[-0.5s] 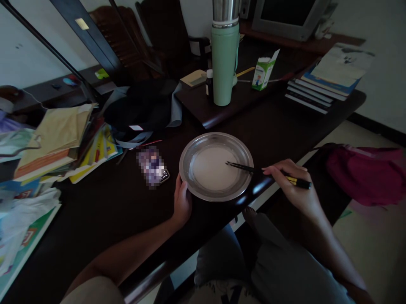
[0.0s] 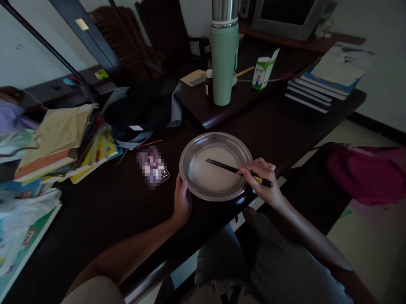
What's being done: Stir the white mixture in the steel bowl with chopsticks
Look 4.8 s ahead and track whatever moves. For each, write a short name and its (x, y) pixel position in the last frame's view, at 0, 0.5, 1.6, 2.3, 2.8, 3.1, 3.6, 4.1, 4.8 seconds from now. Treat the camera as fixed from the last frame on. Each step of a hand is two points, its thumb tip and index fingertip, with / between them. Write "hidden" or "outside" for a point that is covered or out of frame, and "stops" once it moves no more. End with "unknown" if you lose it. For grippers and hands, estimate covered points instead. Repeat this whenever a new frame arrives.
black chopsticks with gold bands: (239, 171) (271, 182) (243, 178) (261, 185) (255, 168) (269, 185) (255, 169) (242, 181) (246, 183)
right hand: (241, 169)/(237, 177) (269, 172)/(265, 183) (242, 174)/(240, 182) (261, 178)/(257, 187) (255, 163)/(251, 171) (266, 177)/(263, 186) (255, 164)/(251, 171) (240, 175)/(238, 183) (247, 177)/(244, 186)

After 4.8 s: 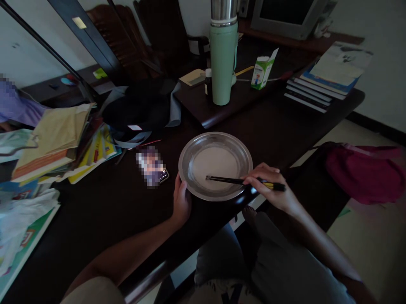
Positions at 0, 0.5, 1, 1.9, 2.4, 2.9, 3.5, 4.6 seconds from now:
black chopsticks with gold bands: (246, 182) (269, 174) (238, 173) (242, 169) (261, 185) (256, 169) (241, 174) (262, 173)
right hand: (246, 177)/(244, 186) (268, 167)/(264, 177) (239, 170)/(235, 178) (243, 166)/(238, 173) (260, 179)/(257, 188) (257, 164)/(252, 172) (241, 170)/(237, 178) (264, 168)/(259, 176)

